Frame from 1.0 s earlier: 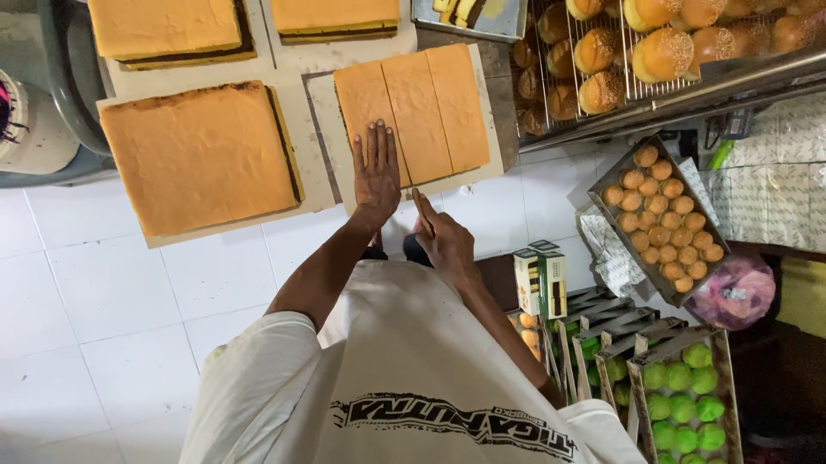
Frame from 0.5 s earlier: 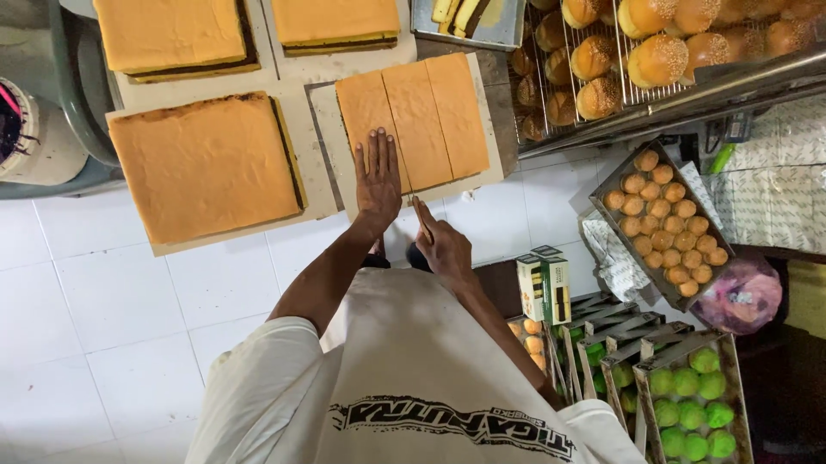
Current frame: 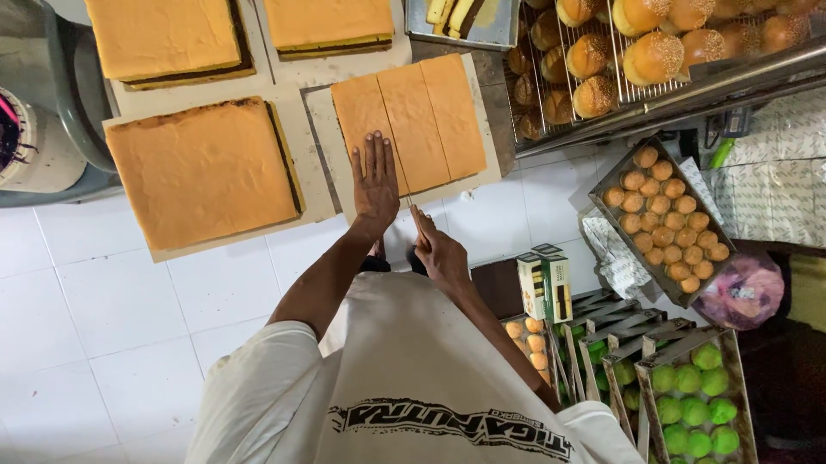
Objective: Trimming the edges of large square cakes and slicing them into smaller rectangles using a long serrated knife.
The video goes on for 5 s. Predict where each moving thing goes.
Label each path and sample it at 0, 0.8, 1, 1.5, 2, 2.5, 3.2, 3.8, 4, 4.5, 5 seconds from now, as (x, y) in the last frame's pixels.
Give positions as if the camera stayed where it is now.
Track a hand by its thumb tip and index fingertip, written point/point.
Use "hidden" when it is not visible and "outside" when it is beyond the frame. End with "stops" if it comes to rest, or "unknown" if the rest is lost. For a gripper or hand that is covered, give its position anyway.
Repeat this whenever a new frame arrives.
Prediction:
long serrated knife with wooden handle: (413, 208) (411, 208) (413, 217) (417, 230) (436, 258) (429, 167) (399, 158) (416, 212) (432, 239) (487, 154) (458, 144)
left hand: (386, 182)/(384, 142) (385, 184)/(386, 144) (385, 184)/(386, 144) (386, 186)/(385, 142) (384, 152)/(367, 113) (386, 134)/(364, 101) (382, 135)/(361, 104) (383, 135)/(364, 102) (383, 135)/(364, 102) (431, 126)/(416, 90) (433, 123)/(416, 86)
right hand: (418, 247)/(419, 206) (419, 240)/(415, 208) (419, 250)/(422, 219) (440, 298)/(439, 267) (469, 333)/(468, 302) (445, 256)/(451, 218) (421, 220)/(421, 201) (436, 289)/(446, 274) (463, 317)/(460, 281) (498, 231)/(505, 191) (479, 208)/(482, 175)

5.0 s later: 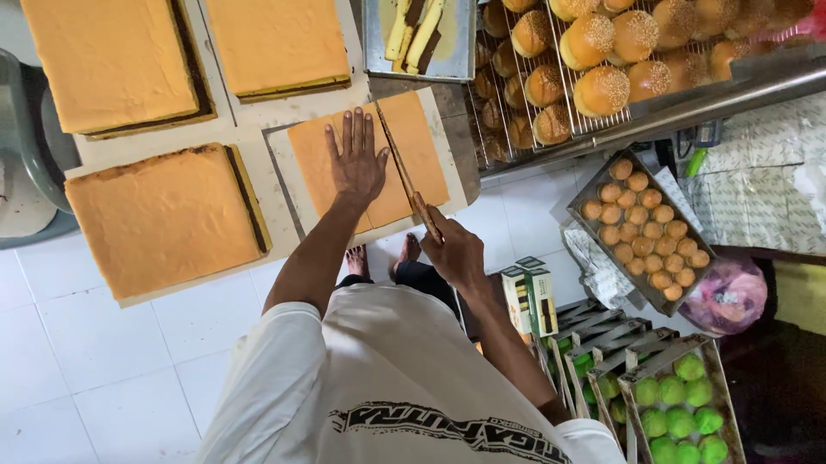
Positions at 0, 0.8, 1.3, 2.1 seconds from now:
long serrated knife with wooden handle: (404, 174) (401, 170) (423, 220) (498, 158)
left hand: (387, 148)/(367, 114) (388, 149)/(369, 115) (388, 147)/(370, 114) (337, 169)/(317, 141)
right hand: (429, 236)/(430, 203) (422, 218)/(426, 209) (450, 291)/(450, 264) (502, 258)/(505, 238)

